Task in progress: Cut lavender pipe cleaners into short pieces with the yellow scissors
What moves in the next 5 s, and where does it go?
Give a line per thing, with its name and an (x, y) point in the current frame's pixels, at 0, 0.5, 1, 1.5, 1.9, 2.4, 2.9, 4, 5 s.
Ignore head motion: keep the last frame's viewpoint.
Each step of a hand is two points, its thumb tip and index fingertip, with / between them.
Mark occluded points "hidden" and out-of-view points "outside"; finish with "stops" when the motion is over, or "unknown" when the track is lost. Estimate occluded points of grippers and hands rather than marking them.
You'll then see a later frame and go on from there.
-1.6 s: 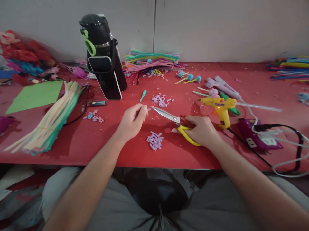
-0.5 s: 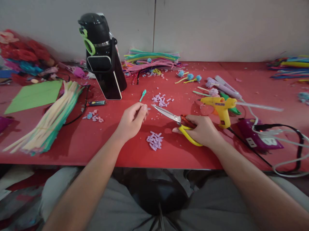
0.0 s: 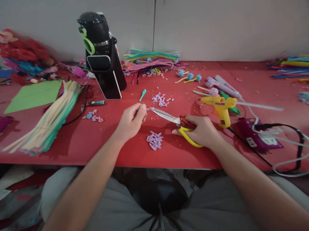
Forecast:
yellow-handled scissors: (178, 121) (177, 121) (178, 121) (178, 120) (178, 121) (178, 121) (178, 120) (179, 118) (191, 109)
short lavender pipe cleaner piece: (148, 109) (148, 109) (148, 108) (148, 108) (148, 108) (148, 108) (149, 108) (155, 134) hidden
left hand: (146, 105)/(144, 119) (147, 106)/(145, 118) (147, 105)/(145, 117) (147, 105)/(146, 115) (147, 106)/(146, 116) (147, 107)/(146, 115) (148, 106)/(147, 114) (156, 133)/(152, 137) (159, 101)/(160, 102)
right hand: (172, 132)/(191, 129) (172, 131)/(191, 129) (172, 131)/(191, 129) (172, 130)/(192, 129) (172, 132)/(193, 129) (172, 132)/(191, 129) (172, 131)/(192, 129) (173, 128)/(191, 127) (181, 116)/(200, 120)

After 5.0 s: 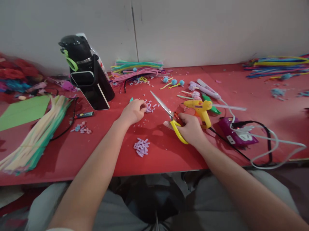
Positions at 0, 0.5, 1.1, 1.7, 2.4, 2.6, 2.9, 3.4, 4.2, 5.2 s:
yellow-handled scissors: (172, 116) (171, 116) (170, 117) (170, 118) (168, 119) (165, 124) (164, 124) (163, 127) stops
short lavender pipe cleaner piece: hidden hidden hidden (144, 109) (128, 115) (129, 119) (129, 117) (131, 117) stops
left hand: (145, 109)/(147, 110) (145, 111)/(147, 110) (144, 111)/(145, 111) (142, 111)/(143, 111) (129, 119)/(127, 116) (131, 120)/(130, 122) (129, 116)/(131, 121) stops
right hand: (163, 123)/(182, 125) (162, 125)/(181, 126) (162, 125)/(180, 127) (161, 126)/(179, 127) (161, 128)/(179, 128) (159, 133)/(176, 131) (159, 134)/(176, 132) (158, 136)/(175, 133) stops

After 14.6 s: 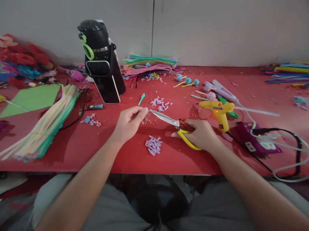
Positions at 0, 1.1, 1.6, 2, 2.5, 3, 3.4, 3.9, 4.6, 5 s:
yellow-handled scissors: (177, 124) (178, 124) (178, 123) (179, 124) (177, 125) (179, 122) (186, 118) (189, 130) (190, 134) (190, 134)
short lavender pipe cleaner piece: (148, 111) (149, 111) (148, 111) (147, 112) (148, 112) (155, 133) hidden hidden hidden hidden
left hand: (148, 109)/(147, 119) (149, 111)/(148, 117) (147, 110)/(147, 117) (145, 108)/(146, 120) (147, 109)/(148, 120) (155, 134)/(152, 137) (154, 113)/(148, 121) (154, 109)/(155, 108) (156, 108)/(157, 108) (157, 106)/(156, 108)
right hand: (171, 134)/(192, 132) (172, 134)/(191, 133) (172, 133)/(192, 132) (172, 134)/(191, 133) (171, 134)/(192, 133) (172, 132)/(190, 132) (177, 126)/(197, 129) (188, 137)/(203, 136) (188, 140)/(202, 140) (189, 140)/(202, 139)

